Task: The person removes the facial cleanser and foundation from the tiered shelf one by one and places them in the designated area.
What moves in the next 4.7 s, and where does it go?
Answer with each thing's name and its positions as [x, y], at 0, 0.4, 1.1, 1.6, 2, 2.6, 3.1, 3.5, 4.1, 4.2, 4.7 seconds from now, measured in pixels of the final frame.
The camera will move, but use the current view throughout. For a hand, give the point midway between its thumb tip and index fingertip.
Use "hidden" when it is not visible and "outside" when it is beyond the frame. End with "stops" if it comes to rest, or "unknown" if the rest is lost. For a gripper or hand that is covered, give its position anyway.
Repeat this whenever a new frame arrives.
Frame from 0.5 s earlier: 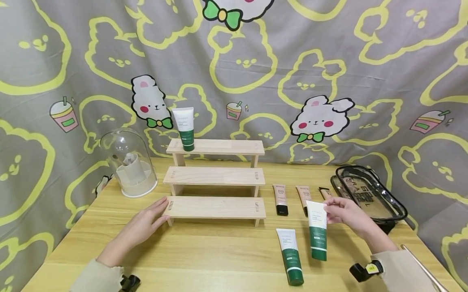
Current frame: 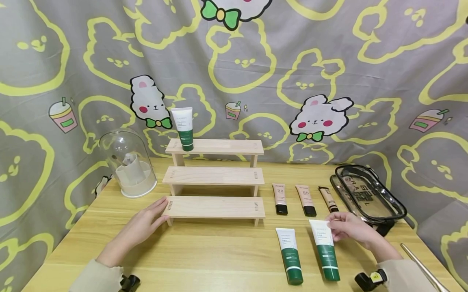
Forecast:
right hand: [329, 228] [328, 233] [325, 234] [327, 233] [329, 218] [308, 178] [273, 147] [233, 131] [195, 116] [192, 114] [187, 114]

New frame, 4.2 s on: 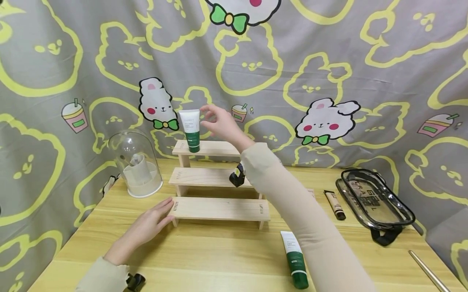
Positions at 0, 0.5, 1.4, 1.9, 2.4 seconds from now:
white and green facial cleanser tube: [192, 131] [191, 131] [205, 136] [242, 143] hidden
right hand: [199, 116] [195, 116] [216, 120] [257, 125] unknown

